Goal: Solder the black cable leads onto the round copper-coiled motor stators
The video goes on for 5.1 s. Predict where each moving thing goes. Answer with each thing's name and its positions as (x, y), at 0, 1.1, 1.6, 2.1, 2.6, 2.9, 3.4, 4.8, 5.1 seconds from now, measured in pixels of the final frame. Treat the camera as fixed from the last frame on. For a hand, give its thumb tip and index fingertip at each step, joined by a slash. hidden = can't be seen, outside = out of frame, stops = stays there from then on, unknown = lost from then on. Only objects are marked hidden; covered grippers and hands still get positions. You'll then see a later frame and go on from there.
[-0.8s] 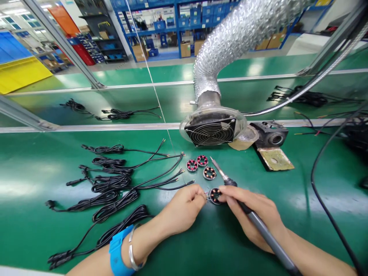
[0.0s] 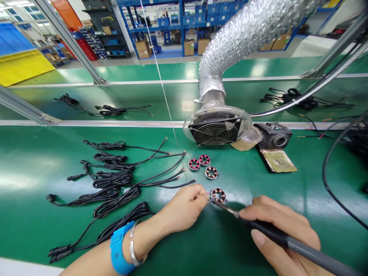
soldering iron: (276, 235) (247, 214) (235, 209) (234, 214) (233, 212) (243, 213) (231, 205) (234, 214) (234, 214)
round copper-coiled stator: (218, 196) (218, 196) (220, 204) (222, 208) (227, 233) (232, 252) stops
round copper-coiled stator: (212, 173) (212, 173) (212, 173) (212, 173) (212, 173) (212, 173) (212, 197) (218, 202) (218, 202)
bundled black cable: (125, 222) (125, 220) (127, 215) (124, 219) (127, 230) (130, 222) stops
left hand: (206, 198)/(204, 205) (207, 193)/(206, 202) (202, 207)/(203, 211) (212, 207)/(212, 218) (206, 241)/(219, 229) (198, 186)/(205, 178) (205, 187)/(210, 194) (203, 194)/(203, 200) (205, 201)/(205, 204)
right hand: (259, 230)/(246, 222) (228, 204)/(222, 198) (222, 211)/(216, 200) (223, 212)/(214, 209) (222, 206)/(215, 200) (227, 212)/(222, 199) (219, 204)/(213, 188) (222, 207)/(215, 198) (222, 206)/(215, 197)

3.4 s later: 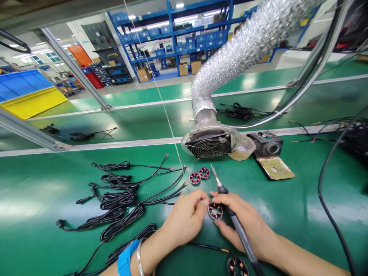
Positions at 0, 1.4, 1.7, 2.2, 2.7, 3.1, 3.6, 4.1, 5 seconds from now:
soldering iron: (234, 218) (237, 226) (237, 226) (236, 230) (239, 222) (239, 220) (236, 220) stops
round copper-coiled stator: (215, 211) (221, 215) (221, 215) (219, 219) (221, 213) (222, 211) (221, 215) (219, 215) (220, 219)
left hand: (207, 200)/(213, 207) (205, 208)/(206, 214) (208, 215)/(208, 218) (210, 211)/(207, 220) (216, 224)/(210, 224) (216, 226)/(213, 226) (214, 230)/(213, 225) (208, 216)/(203, 224) (208, 211)/(208, 218)
right hand: (223, 217)/(214, 201) (225, 221)/(217, 211) (225, 219)/(217, 210) (226, 224)/(214, 215) (226, 220)/(220, 210) (224, 218)/(219, 203) (226, 223)/(216, 205) (227, 223)/(215, 210) (226, 224)/(215, 209)

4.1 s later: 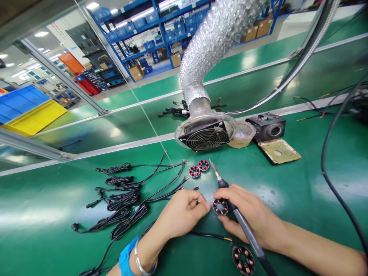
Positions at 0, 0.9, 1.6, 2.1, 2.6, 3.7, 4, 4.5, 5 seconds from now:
soldering iron: (237, 212) (238, 211) (242, 198) (241, 197) (252, 196) (247, 208) (246, 209) (248, 207) (250, 211)
round copper-coiled stator: (220, 206) (223, 209) (231, 197) (232, 196) (227, 200) (225, 198) stops
bundled black cable: (130, 221) (130, 221) (125, 226) (126, 226) (137, 226) (137, 225) (139, 223) (142, 219) (141, 216)
left hand: (210, 208)/(206, 216) (209, 204)/(210, 210) (171, 176)/(171, 177) (169, 172)/(169, 175) (201, 214)/(203, 216) (220, 194)/(218, 208) (215, 190)/(213, 202) (215, 193)/(213, 208) (220, 206)/(214, 216)
right hand: (229, 213)/(215, 202) (229, 213)/(217, 200) (233, 204)/(223, 188) (232, 203)/(222, 188) (232, 200)/(230, 187) (228, 201)/(226, 197) (225, 205)/(226, 200) (228, 209)/(226, 200) (229, 210)/(227, 203)

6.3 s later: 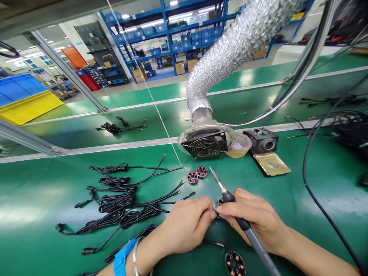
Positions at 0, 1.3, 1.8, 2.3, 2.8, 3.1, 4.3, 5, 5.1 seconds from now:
soldering iron: (241, 221) (268, 205) (272, 199) (272, 208) (275, 218) (274, 217) (241, 212) (244, 210) (253, 209)
left hand: (212, 214)/(209, 220) (211, 198)/(209, 204) (212, 198)/(209, 204) (212, 198)/(208, 204) (211, 198)/(208, 205) (211, 198)/(209, 205) (214, 200)/(209, 210) (210, 198)/(208, 207) (210, 197)/(209, 207)
right hand: (227, 213)/(219, 210) (248, 200)/(237, 186) (253, 195)/(245, 192) (253, 204)/(243, 201) (256, 212)/(244, 208) (257, 214)/(244, 201) (223, 206)/(216, 195) (227, 200)/(217, 190) (235, 201)/(223, 187)

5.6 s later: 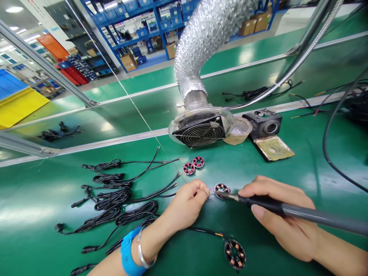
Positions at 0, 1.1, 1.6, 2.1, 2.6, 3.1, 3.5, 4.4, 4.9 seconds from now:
soldering iron: (276, 207) (278, 214) (242, 210) (241, 214) (251, 201) (240, 200) (241, 197) (292, 210) (286, 213)
round copper-coiled stator: (222, 191) (222, 191) (215, 197) (216, 194) (221, 192) stops
left hand: (207, 189)/(206, 198) (209, 189)/(207, 199) (210, 189)/(205, 205) (209, 191)/(206, 203) (214, 192)/(210, 202) (210, 189)/(209, 199) (210, 190)/(208, 200) (211, 192)/(209, 203) (212, 192)/(210, 203)
right hand: (255, 203)/(244, 199) (258, 210)/(244, 203) (225, 198)/(214, 194) (223, 203)/(212, 200) (230, 198)/(220, 193) (223, 195)/(212, 184) (225, 193)/(213, 182) (269, 209)/(252, 205) (264, 211)/(250, 211)

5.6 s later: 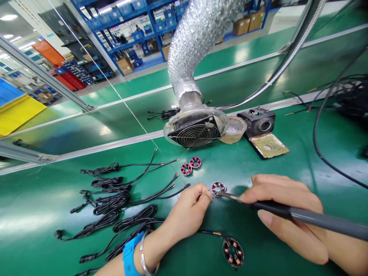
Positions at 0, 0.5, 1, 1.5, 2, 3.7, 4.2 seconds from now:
soldering iron: (281, 212) (278, 154) (242, 201) (236, 195) (235, 200) (240, 205) hidden
round copper-coiled stator: (218, 189) (218, 189) (217, 190) (217, 188) (218, 197) (229, 218) hidden
bundled black cable: (132, 236) (132, 236) (132, 236) (132, 236) (132, 236) (132, 236) (141, 251)
bundled black cable: (135, 218) (135, 219) (134, 219) (135, 216) (134, 215) (114, 254) (123, 255)
left hand: (210, 191)/(208, 203) (209, 191)/(207, 203) (209, 190)/(206, 202) (206, 196)/(205, 200) (211, 198)/(211, 206) (132, 192)/(150, 188) (125, 266)/(124, 255)
right hand: (261, 210)/(245, 206) (258, 146)/(254, 136) (224, 193)/(219, 191) (223, 190)/(216, 190) (223, 204)/(214, 196) (228, 212)/(221, 205) unknown

